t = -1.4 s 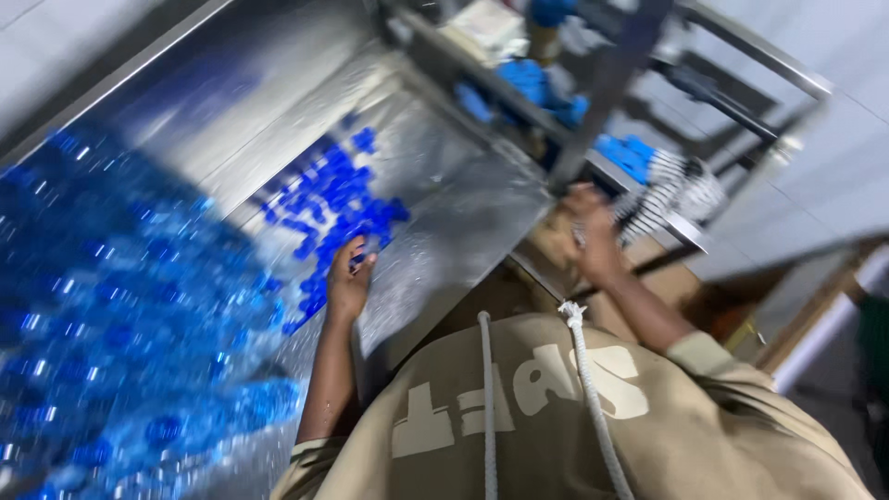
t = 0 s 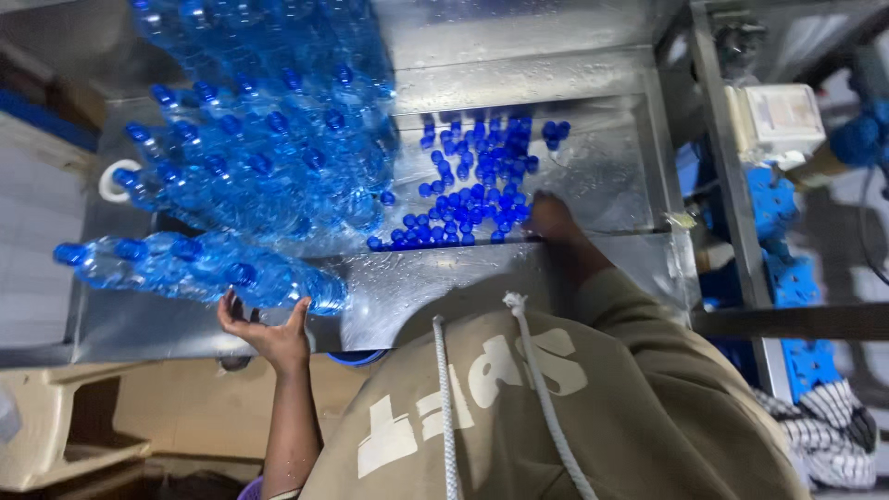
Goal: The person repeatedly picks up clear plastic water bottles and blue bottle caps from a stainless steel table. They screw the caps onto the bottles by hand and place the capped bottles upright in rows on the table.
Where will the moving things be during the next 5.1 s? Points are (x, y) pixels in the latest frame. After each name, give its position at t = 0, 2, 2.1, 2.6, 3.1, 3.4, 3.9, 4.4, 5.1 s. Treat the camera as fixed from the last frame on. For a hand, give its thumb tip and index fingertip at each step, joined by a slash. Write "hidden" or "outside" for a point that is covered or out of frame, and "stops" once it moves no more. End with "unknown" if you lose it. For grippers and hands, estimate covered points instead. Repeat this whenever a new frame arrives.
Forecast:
clear plastic water bottle: (288, 285) (530, 168) (535, 158) (529, 128) (537, 97) (574, 67) (673, 4) stops
clear plastic water bottle: (229, 264) (229, 264) (229, 264) (229, 264) (229, 264) (229, 264) (229, 264) (229, 264) (374, 240)
left hand: (312, 294)/(212, 297) (463, 153)/(484, 159) (466, 143)/(476, 143) (456, 109)/(460, 113) (456, 92)/(453, 89) (524, 142)/(500, 74) (316, 255)/(262, 258) (232, 253)/(154, 283) (404, 246)/(332, 225)
right hand: (512, 229)/(530, 198) (585, 123)/(584, 137) (605, 110)/(599, 132) (610, 64)/(614, 102) (630, 24)/(628, 72) outside/(659, 13) outside (591, 64)/(598, 35) (525, 161)/(545, 154)

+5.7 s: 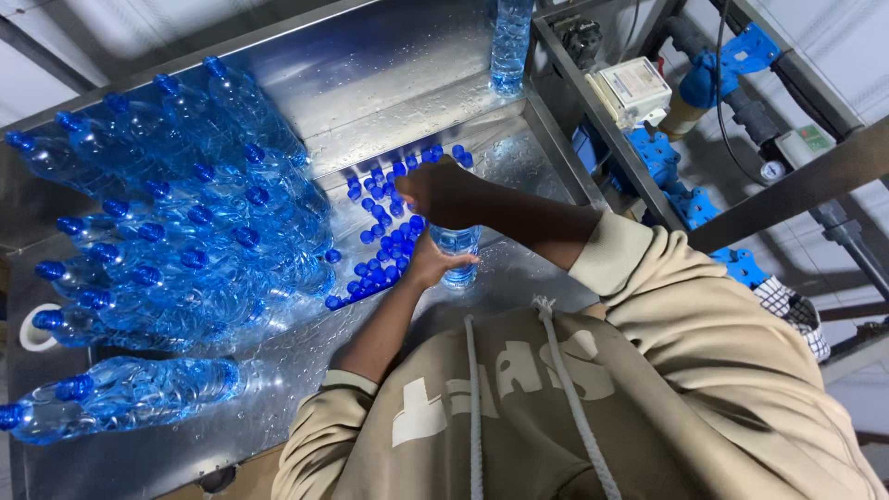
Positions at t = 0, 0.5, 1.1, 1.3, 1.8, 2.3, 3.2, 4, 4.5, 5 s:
clear plastic water bottle: (453, 243) (453, 240) (445, 234) (429, 181) (418, 148) (420, 162) hidden (472, 36) stops
clear plastic water bottle: (153, 381) (153, 381) (153, 381) (153, 381) (153, 381) (153, 381) (153, 381) (319, 319) (409, 258) (410, 256)
blue bottle cap: hidden hidden hidden hidden (504, 108) (486, 95) hidden hidden hidden hidden
left hand: (486, 279)/(461, 214) (482, 257)/(450, 215) (403, 233)/(417, 218) (359, 197)/(367, 192) (376, 184)/(338, 154) (418, 228)/(379, 192) (132, 400)/(26, 478) (349, 326)/(296, 321) (450, 261)/(386, 227) (445, 247)/(400, 236)
right hand: (402, 210)/(397, 201) (408, 201)/(410, 182) (429, 188)/(430, 186) (468, 124)/(468, 115) (482, 70)/(486, 111) (464, 95)/(481, 121) unknown

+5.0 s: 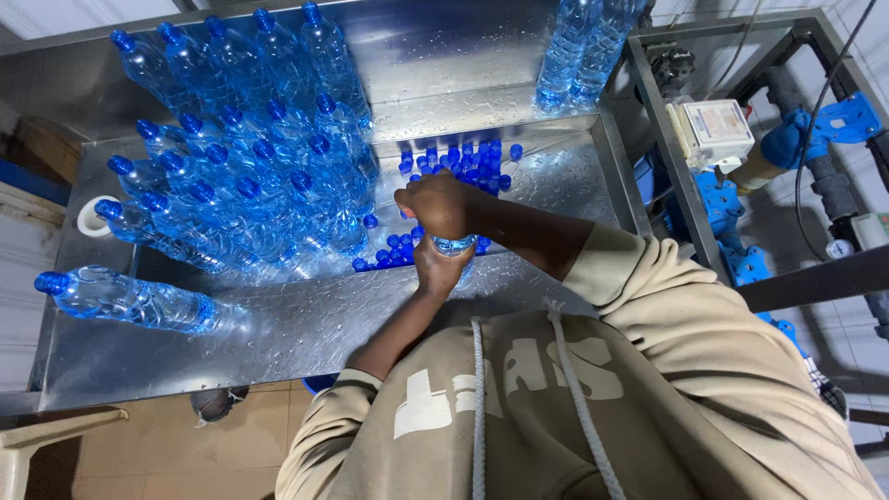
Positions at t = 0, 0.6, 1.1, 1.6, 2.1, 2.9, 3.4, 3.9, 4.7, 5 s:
clear plastic water bottle: (451, 242) (456, 239) (446, 206) (460, 184) (444, 167) (524, 54) stops
clear plastic water bottle: (129, 300) (129, 300) (129, 300) (129, 300) (129, 300) (129, 300) (126, 307) (355, 272) (451, 222) (461, 198)
blue bottle cap: hidden hidden hidden hidden (522, 126) outside outside stops
left hand: (486, 243)/(446, 221) (486, 257)/(431, 201) (385, 209)/(423, 214) (389, 188)/(399, 197) (392, 197)/(370, 181) (150, 254)/(21, 330) (125, 279)/(32, 325) (390, 280)/(320, 261) (398, 220)/(427, 230) (389, 192)/(387, 193)
right hand: (411, 220)/(405, 220) (423, 216)/(411, 197) (472, 158)/(454, 143) (517, 121)/(520, 122) (508, 102)/(523, 138) outside (511, 178)/(509, 171) (466, 186)/(463, 186) (480, 193)/(470, 186) (532, 174)/(534, 148)

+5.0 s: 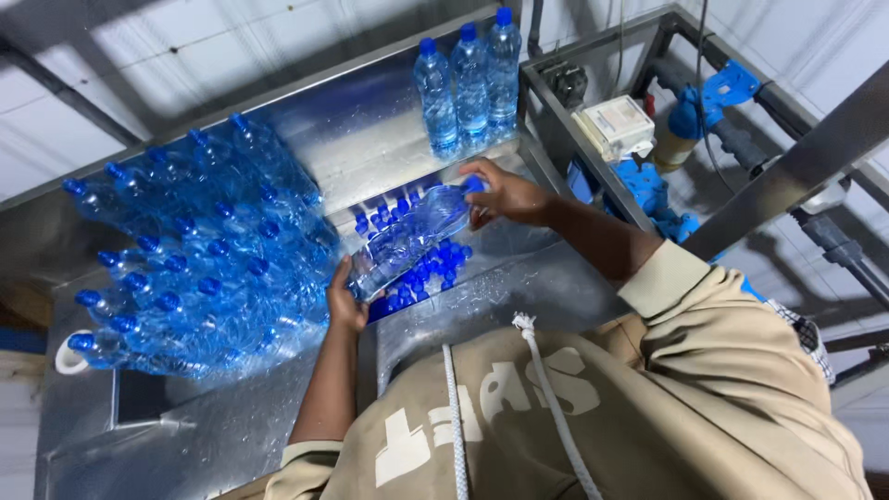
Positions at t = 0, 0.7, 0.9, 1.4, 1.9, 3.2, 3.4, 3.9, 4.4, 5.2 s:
clear plastic water bottle: (413, 239) (402, 243) (391, 235) (401, 135) (400, 113) stops
clear plastic water bottle: (289, 292) (289, 292) (289, 292) (289, 292) (289, 292) (398, 294) (398, 303) (382, 259) (375, 255) (357, 165)
blue bottle cap: (474, 185) (453, 181) (447, 180) (379, 93) (382, 63) stops
blue bottle cap: hidden hidden hidden hidden hidden hidden hidden (424, 204) (384, 173) (335, 135)
left hand: (346, 251)/(347, 253) (338, 265)/(340, 263) (371, 284)/(326, 255) (317, 290)/(267, 300) (311, 288)/(248, 302) (427, 299)/(382, 264) (364, 296)/(374, 286) (323, 280)/(335, 281) (306, 265)/(313, 269) (394, 171)/(343, 172)
right hand: (464, 201)/(462, 178) (434, 178)/(440, 178) (428, 167)/(447, 187) (363, 99)/(369, 85) (424, 166)/(414, 130) (354, 262)/(353, 254) (370, 275)/(371, 279) (429, 219)/(426, 206) (415, 226)/(424, 199) (381, 162)/(391, 144)

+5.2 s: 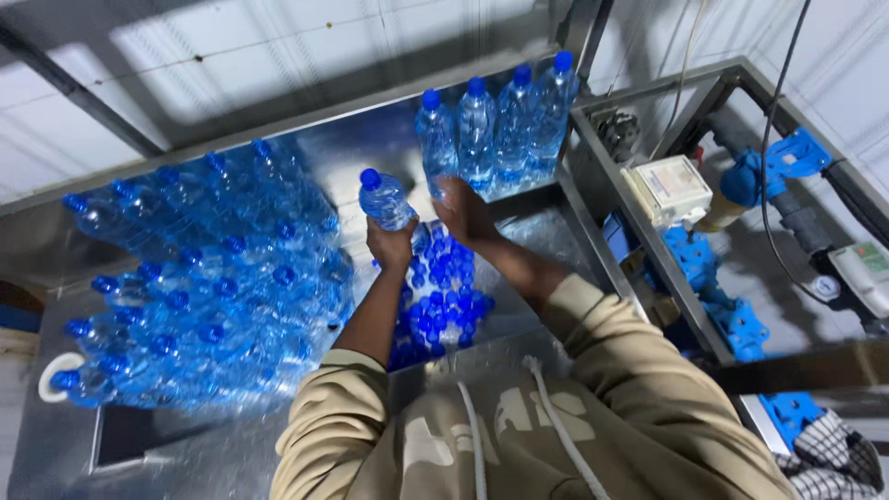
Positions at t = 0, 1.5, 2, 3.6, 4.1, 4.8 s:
clear plastic water bottle: (388, 206) (401, 164) stops
clear plastic water bottle: (308, 294) (308, 294) (342, 294) (452, 293) (459, 278) (545, 192)
blue bottle cap: (369, 179) (386, 118) stops
blue bottle cap: hidden hidden (439, 271) (534, 274) (549, 213) (565, 143)
left hand: (426, 214)/(370, 208) (340, 293)/(262, 303) (374, 294)/(311, 287) (378, 301)/(379, 293) (422, 320)/(392, 278) (333, 233)/(260, 253)
right hand: (416, 211)/(428, 191) (433, 352)/(429, 326) (412, 290)/(408, 281) (527, 236)/(520, 258) (514, 225)/(523, 262) (545, 146)/(560, 125)

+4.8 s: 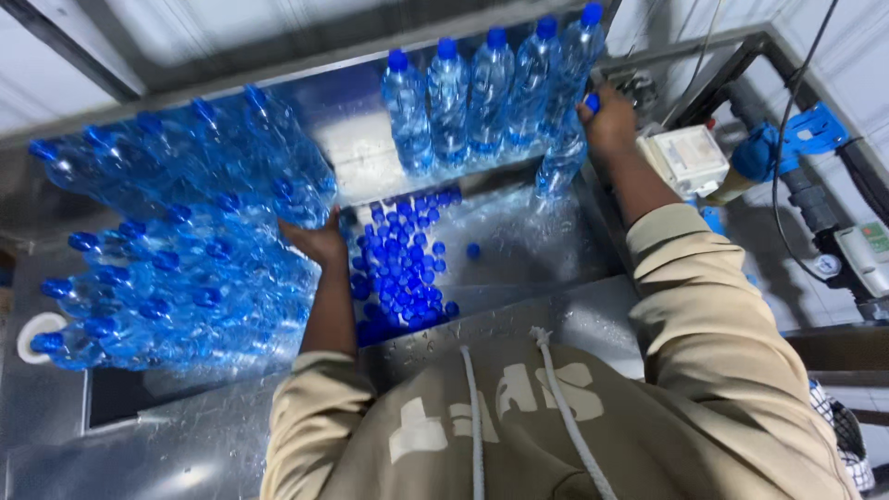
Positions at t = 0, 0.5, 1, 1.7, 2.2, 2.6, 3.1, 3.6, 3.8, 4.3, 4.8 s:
clear plastic water bottle: (306, 207) (328, 223) (435, 299) (435, 313) (452, 279) (509, 295) (567, 202) (595, 194) (595, 194) (595, 194) (576, 254)
clear plastic water bottle: (293, 142) (293, 142) (293, 142) (293, 142) (293, 142) (293, 142) (293, 142) (291, 140) (291, 146) (348, 211) (415, 296)
blue bottle cap: (472, 251) hidden hidden hidden hidden hidden (578, 167) (626, 171) (626, 171) (626, 171) (657, 300)
left hand: (335, 192)/(257, 211) (362, 212)/(286, 213) (466, 290)/(413, 255) (375, 300)/(429, 301) (377, 277)/(387, 279) (459, 363)/(487, 382) (368, 195)/(303, 168) (318, 126)/(236, 120) (305, 125)/(225, 123) (370, 218)/(308, 199) (432, 310)/(394, 278)
right hand: (568, 106)/(587, 83) (453, 271)/(452, 264) (394, 266)/(396, 248) (443, 292)/(423, 270) (504, 227)/(502, 226) (543, 227)/(558, 245) (547, 179)/(562, 156) (521, 197)/(523, 183) (435, 320)/(426, 301) (477, 230)/(471, 227) (593, 238)/(602, 232)

